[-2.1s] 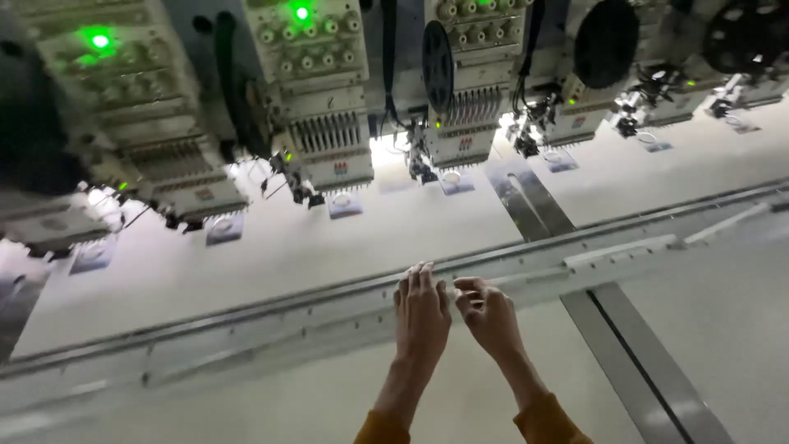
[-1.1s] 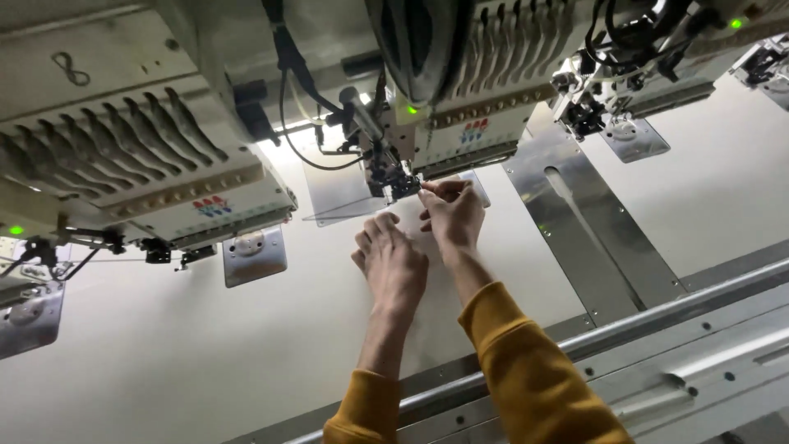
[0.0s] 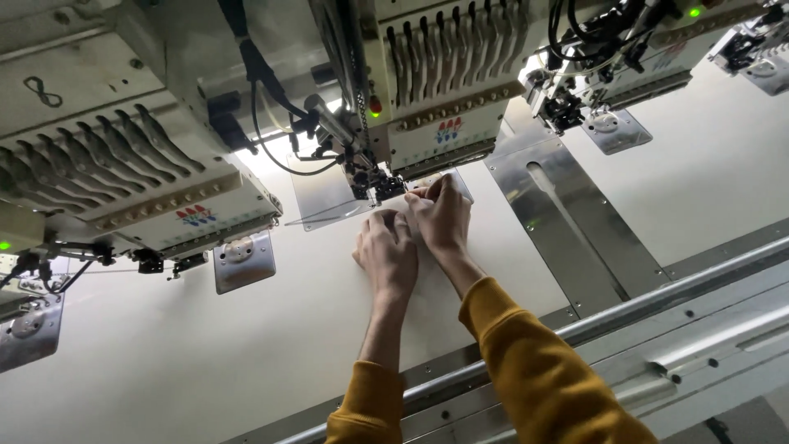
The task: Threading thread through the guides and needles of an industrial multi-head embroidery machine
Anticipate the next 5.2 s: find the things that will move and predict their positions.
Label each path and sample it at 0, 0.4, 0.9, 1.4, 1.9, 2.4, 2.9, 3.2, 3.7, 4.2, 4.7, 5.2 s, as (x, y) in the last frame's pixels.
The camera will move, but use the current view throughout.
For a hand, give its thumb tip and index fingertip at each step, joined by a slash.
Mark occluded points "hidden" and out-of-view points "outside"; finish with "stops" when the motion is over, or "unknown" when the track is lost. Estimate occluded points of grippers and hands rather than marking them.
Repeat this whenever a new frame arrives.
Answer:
thin embroidery thread: (407, 195) (427, 218) (424, 207) (412, 201) (408, 180) (437, 61) (398, 34) (411, 33) (412, 99) (305, 90) outside (326, 38)
left hand: (398, 216)/(397, 215) (417, 201)/(418, 200) (435, 239)/(452, 232) (410, 234)/(422, 223) (412, 233)/(423, 223) (399, 234)/(410, 224) (398, 233)/(413, 225) (399, 230)/(408, 222) (404, 237)/(410, 244) (364, 272)/(360, 313) (418, 278)/(355, 313) (354, 152)/(363, 134)
right hand: (407, 194)/(428, 199) (437, 224)/(453, 222) (433, 198)/(423, 200) (420, 176)/(412, 180) (404, 169)/(406, 171) (445, 55)/(440, 45) (412, 29)/(403, 37) (417, 38)/(413, 36) (445, 101)/(446, 93) (334, 80)/(371, 38) unknown

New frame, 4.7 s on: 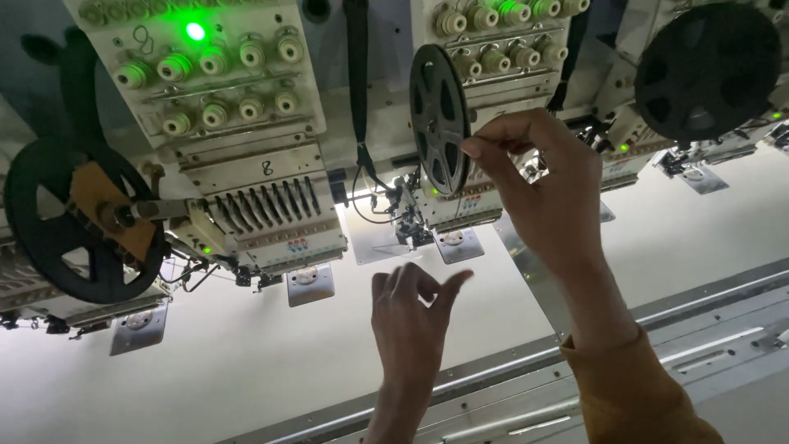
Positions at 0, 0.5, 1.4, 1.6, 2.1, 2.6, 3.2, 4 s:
thin embroidery thread: (462, 153) (462, 179) (460, 179) (454, 191) (452, 193) (457, 188) (456, 189) hidden
left hand: (470, 278)/(433, 296) (458, 215)/(459, 208) (456, 212)/(459, 206) (454, 211)/(456, 206) (450, 202)/(451, 199) (453, 199)/(454, 195) (454, 198)/(456, 196) (384, 258)/(382, 255)
right hand: (468, 144)/(480, 142) (470, 151)/(479, 145) (462, 158)/(470, 149) (456, 178)/(465, 165) (455, 188)/(469, 170) (462, 180)/(469, 175) (460, 183)/(473, 174) (476, 224)/(467, 244)

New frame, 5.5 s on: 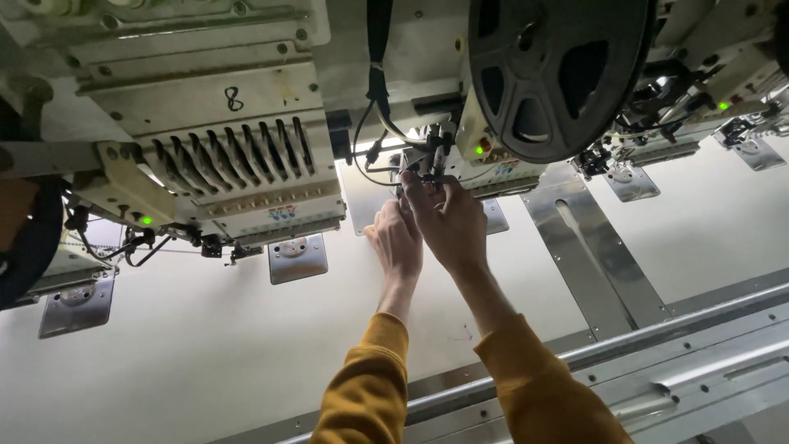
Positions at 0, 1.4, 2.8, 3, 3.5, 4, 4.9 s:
thin embroidery thread: hidden hidden (497, 210) (502, 212) (502, 217) (504, 231) (516, 213)
left hand: (403, 201)/(407, 218) (401, 229)/(409, 231) (494, 223)/(494, 224) (491, 222)/(494, 222) (494, 222)/(494, 221) (495, 223)/(495, 224) (505, 251)/(516, 247)
right hand: (404, 179)/(426, 191) (466, 343)/(461, 322) (501, 196)/(514, 197) (506, 206)/(520, 202) (514, 204)/(520, 199) (518, 229)/(508, 223) (511, 191)/(509, 198)

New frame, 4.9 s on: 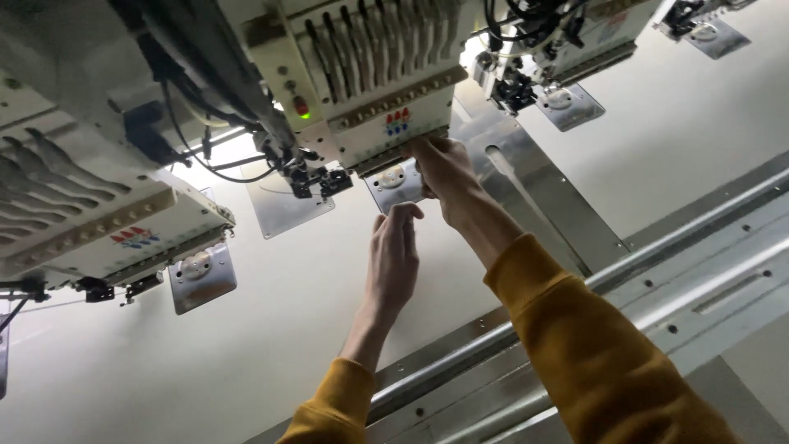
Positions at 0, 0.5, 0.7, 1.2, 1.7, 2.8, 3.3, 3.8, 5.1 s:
thin embroidery thread: (414, 175) (404, 189) (398, 207) (436, 183) (428, 186) (363, 143) (243, 116) (202, 109) hidden
left hand: (409, 222)/(420, 214) (389, 220)/(397, 199) (372, 218)/(379, 208) (375, 223)/(381, 236) (407, 280)/(355, 233) (278, 222)/(317, 257) (263, 128)/(260, 125) (230, 124)/(241, 135) (195, 333)/(235, 341)
right hand: (405, 150)/(407, 158) (408, 170)/(405, 174) (413, 197)/(407, 190) (443, 186)/(434, 173) (432, 191)/(430, 185) (367, 142)/(387, 135) (205, 88)/(222, 64) (167, 101)/(204, 85) (328, 313)/(325, 320)

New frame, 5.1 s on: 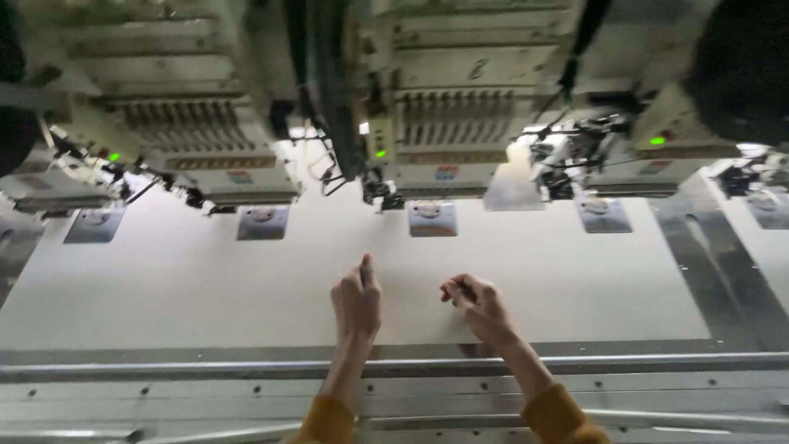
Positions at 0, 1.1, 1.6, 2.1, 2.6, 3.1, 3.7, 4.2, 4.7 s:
thin embroidery thread: hidden (454, 220) (452, 213) (455, 213) (454, 212) (454, 213) (451, 223) (486, 220) (525, 206)
left hand: (364, 256)/(376, 275) (422, 220)/(423, 246) (425, 220)/(422, 237) (446, 211)/(449, 202) (446, 210)/(448, 203) (441, 205)/(441, 207) (461, 243)/(454, 242) (478, 275)/(483, 268) (488, 261)/(491, 258)
right hand: (448, 284)/(441, 289) (456, 225)/(455, 220) (453, 214)/(457, 208) (458, 220)/(460, 215) (458, 222)/(460, 215) (460, 224)/(463, 218) (451, 211)/(451, 221) (489, 215)/(489, 222) (529, 206)/(528, 207)

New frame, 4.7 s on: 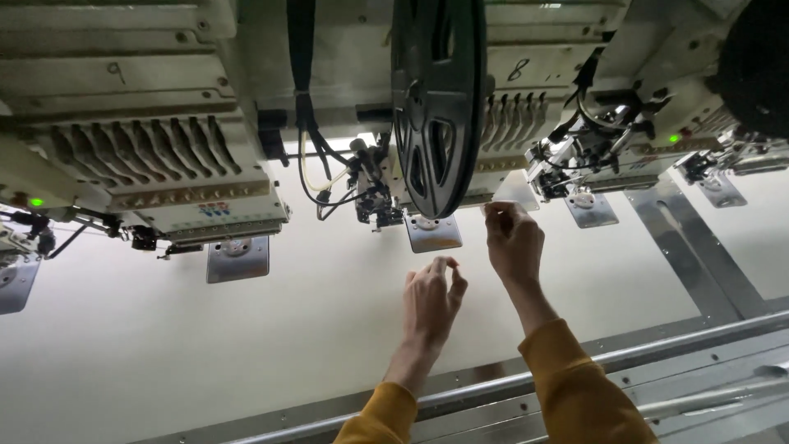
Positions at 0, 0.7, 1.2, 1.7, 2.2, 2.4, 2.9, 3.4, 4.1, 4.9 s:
thin embroidery thread: (485, 210) (478, 205) (425, 227) (421, 229) (429, 228) (431, 227) (441, 222) (435, 227) stops
left hand: (454, 272)/(457, 268) (438, 270)/(436, 262) (423, 222)/(428, 223) (414, 229)/(424, 235) (415, 234)/(424, 241) (419, 235)/(425, 243) (428, 234)/(427, 241) (428, 233)/(425, 237) (421, 232)/(421, 236) (430, 224)/(428, 220)
right hand: (489, 209)/(487, 210) (483, 208)/(481, 209) (428, 246)/(425, 237) (439, 216)/(437, 216) (436, 211)/(436, 217) (435, 209)/(434, 215) (448, 203)/(448, 217) (448, 217)/(449, 221) (448, 217)/(451, 223) (441, 223)/(438, 223)

